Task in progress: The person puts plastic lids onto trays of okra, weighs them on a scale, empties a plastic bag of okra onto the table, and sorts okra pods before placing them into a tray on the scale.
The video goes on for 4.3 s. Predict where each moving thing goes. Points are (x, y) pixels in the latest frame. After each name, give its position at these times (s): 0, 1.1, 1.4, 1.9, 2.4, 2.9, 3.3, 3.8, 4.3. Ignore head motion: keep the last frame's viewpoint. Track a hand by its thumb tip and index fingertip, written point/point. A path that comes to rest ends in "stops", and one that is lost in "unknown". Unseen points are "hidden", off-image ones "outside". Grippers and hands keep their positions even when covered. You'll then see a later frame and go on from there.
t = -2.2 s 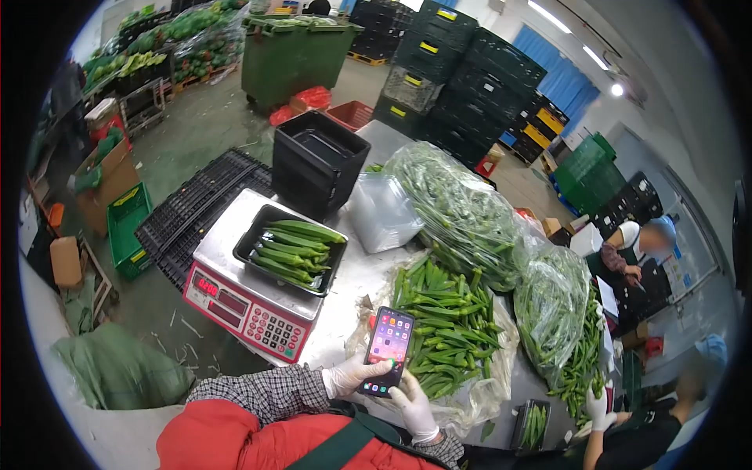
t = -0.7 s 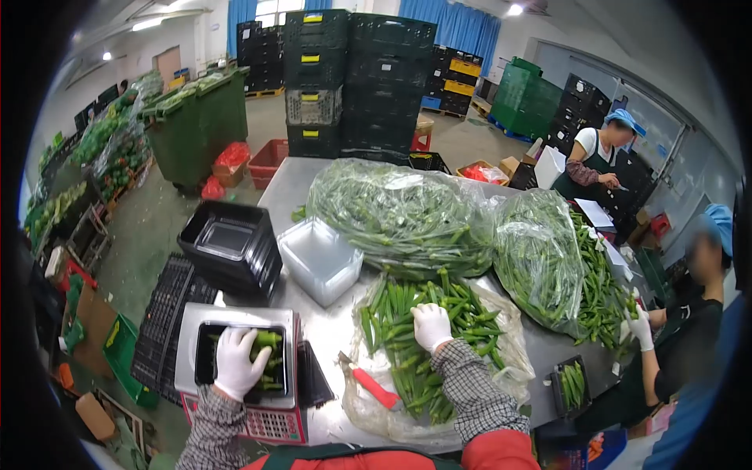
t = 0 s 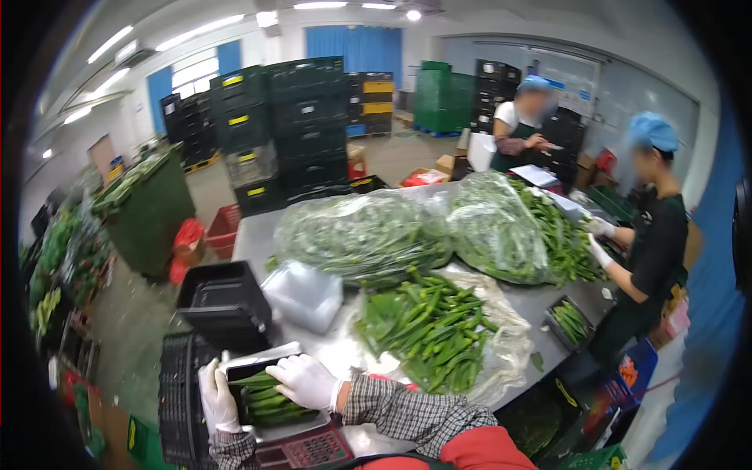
left hand: (219, 372)/(219, 362) (280, 398)/(266, 369) (229, 398)/(215, 378) (233, 421)/(222, 403) (235, 422)/(223, 405) (232, 410)/(221, 392) (222, 399)/(213, 380) (213, 394)/(205, 381) (216, 402)/(206, 389)
right hand: (280, 389)/(270, 369) (286, 385)/(284, 365) (379, 389)/(382, 376) (347, 408)/(358, 397) (346, 408)/(357, 401) (357, 353)/(368, 325) (337, 286)/(338, 274) (304, 310)/(310, 311) (303, 305)/(305, 304)

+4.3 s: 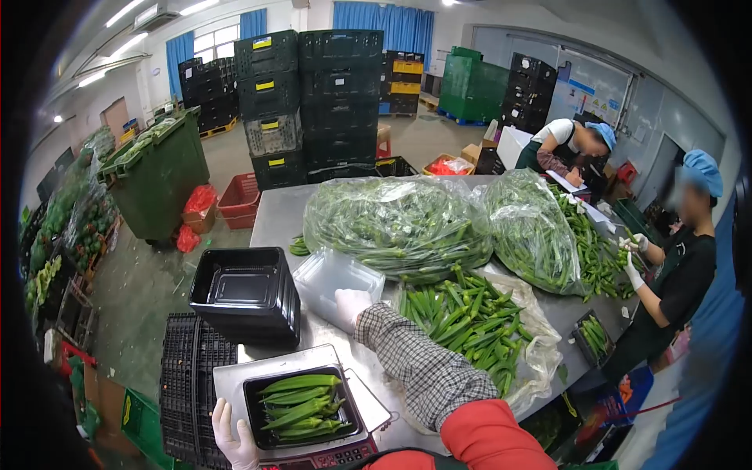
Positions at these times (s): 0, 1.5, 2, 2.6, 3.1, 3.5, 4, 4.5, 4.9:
clear plastic lid: (337, 286) (268, 362) (294, 409) (296, 408) (294, 407) (295, 405) (292, 411) (297, 412) (300, 409)
left hand: (241, 420)/(228, 404) (237, 423)/(206, 382) (247, 412)/(242, 391) (249, 411)/(242, 391) (243, 386)/(248, 384) (248, 377)/(253, 378) (256, 444)/(261, 441) (314, 442)/(275, 388) (322, 444)/(285, 385)
right hand: (342, 304)/(343, 302) (331, 337)/(335, 345) (326, 364)/(328, 350) (322, 366)/(321, 357) (300, 413)/(291, 372) (299, 413)/(291, 373) (300, 414)/(292, 376) (300, 391)/(295, 371) (324, 357)/(322, 362)

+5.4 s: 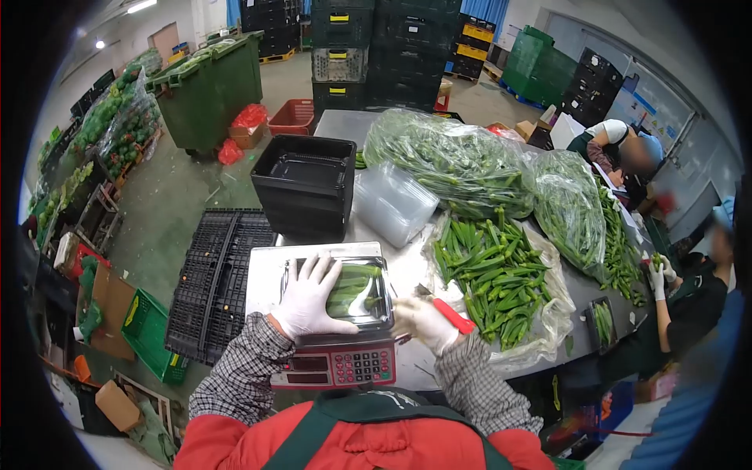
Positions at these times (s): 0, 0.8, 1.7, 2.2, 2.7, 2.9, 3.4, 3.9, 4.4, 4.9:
black tray of okra: (338, 297) (337, 296) (548, 289) (613, 309) stops
clear plastic lid: (338, 295) (337, 294) (548, 287) (613, 309) stops
empty black plastic tray: (304, 163) (304, 163) (304, 163) (304, 163) (289, 173) (297, 298) stops
translucent plastic bag: (496, 291) (496, 291) (496, 291) (496, 291) (496, 291) (496, 291) (496, 291) (522, 244) (573, 207) (586, 189)
left hand: (352, 330)/(336, 263) (237, 250)/(220, 221) (436, 272)/(429, 249) (350, 182)/(330, 177) (356, 198)/(332, 196) (342, 315)/(329, 315) (468, 232)/(457, 219) (462, 230)/(458, 230) (504, 208)/(509, 207) (522, 171)/(526, 171)
right hand: (393, 308)/(383, 306) (471, 301)/(456, 302) (576, 312)/(571, 305) (626, 338)/(631, 345) (590, 275)/(593, 268) (541, 245)/(542, 238) (511, 243)/(509, 234) (503, 232)/(497, 230) (568, 210)/(562, 209) (590, 202)/(588, 199)

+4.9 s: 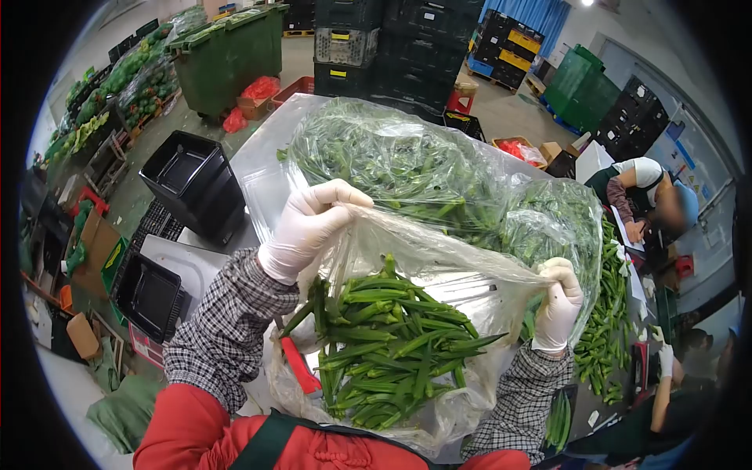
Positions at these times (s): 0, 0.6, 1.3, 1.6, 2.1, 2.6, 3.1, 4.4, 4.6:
translucent plastic bag: (411, 305) (371, 302) (382, 309) (380, 316) (359, 296) (411, 357) (408, 334) (400, 295) (398, 297)
left hand: (356, 210)/(367, 210) (378, 205)/(388, 201) (301, 269)/(302, 274) (290, 243)/(296, 252) (184, 193)/(200, 202) (395, 366)/(405, 273) (402, 240)/(409, 228) (230, 121)/(243, 116) (235, 120)/(248, 113)
right hand: (546, 284)/(542, 279) (392, 277)/(410, 228) (465, 224)/(456, 215) (467, 220)/(458, 215) (501, 211)/(489, 206) (513, 257)/(494, 252) (476, 390)/(498, 373) (579, 347)/(570, 346) (580, 347)/(573, 343)

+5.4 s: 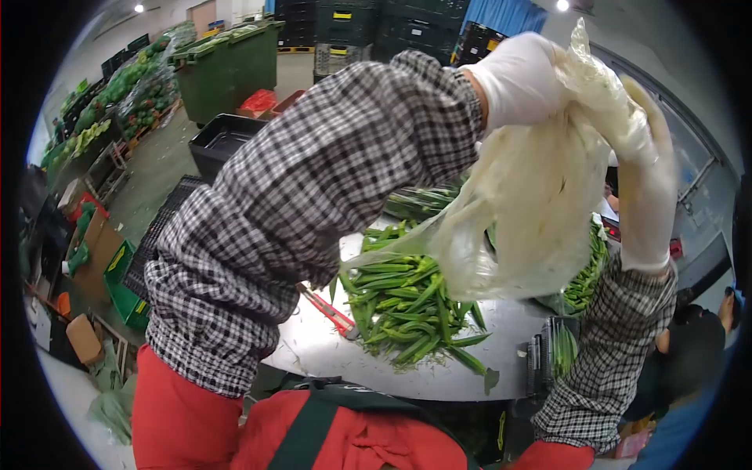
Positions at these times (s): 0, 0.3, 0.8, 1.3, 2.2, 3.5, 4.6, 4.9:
translucent plastic bag: (535, 188) (519, 131) (370, 87) (301, 80) (142, 228) (257, 251) (234, 286) (192, 258)
right hand: (624, 121)/(619, 85) (444, 246)/(458, 206) (419, 239)/(421, 223) (354, 250)/(332, 230) (136, 207)/(143, 177) (264, 288)/(273, 269) (321, 250)/(323, 244) (315, 244)/(321, 238)

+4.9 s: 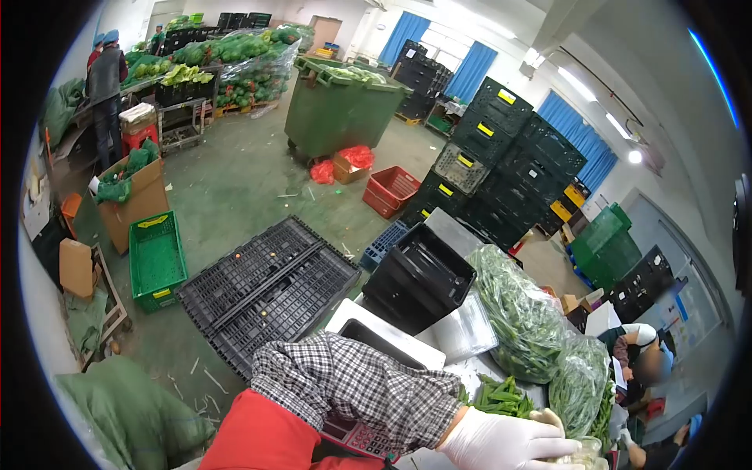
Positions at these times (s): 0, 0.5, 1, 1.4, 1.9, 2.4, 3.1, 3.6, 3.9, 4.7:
translucent plastic bag: (578, 454) (620, 347) hidden hidden hidden hidden hidden hidden hidden hidden
okra pod: hidden hidden hidden hidden hidden hidden (474, 400) (461, 393) (477, 399) (457, 449)
left hand: outside (576, 338)/(604, 318) (467, 134)/(470, 99) (370, 343)/(381, 321) (328, 422)/(331, 407) (319, 421)/(318, 407) (329, 407)/(331, 394) (340, 427)/(336, 413) (406, 435)/(411, 422) (463, 438)/(469, 443)
right hand: (540, 420)/(527, 410) (547, 429)/(535, 419) (532, 433)/(523, 422) (468, 453)/(467, 446) (423, 435)/(433, 430) (424, 416)/(426, 425) (458, 414)/(460, 409) (454, 408)/(459, 405) (482, 410)/(482, 407) (511, 425)/(513, 419)

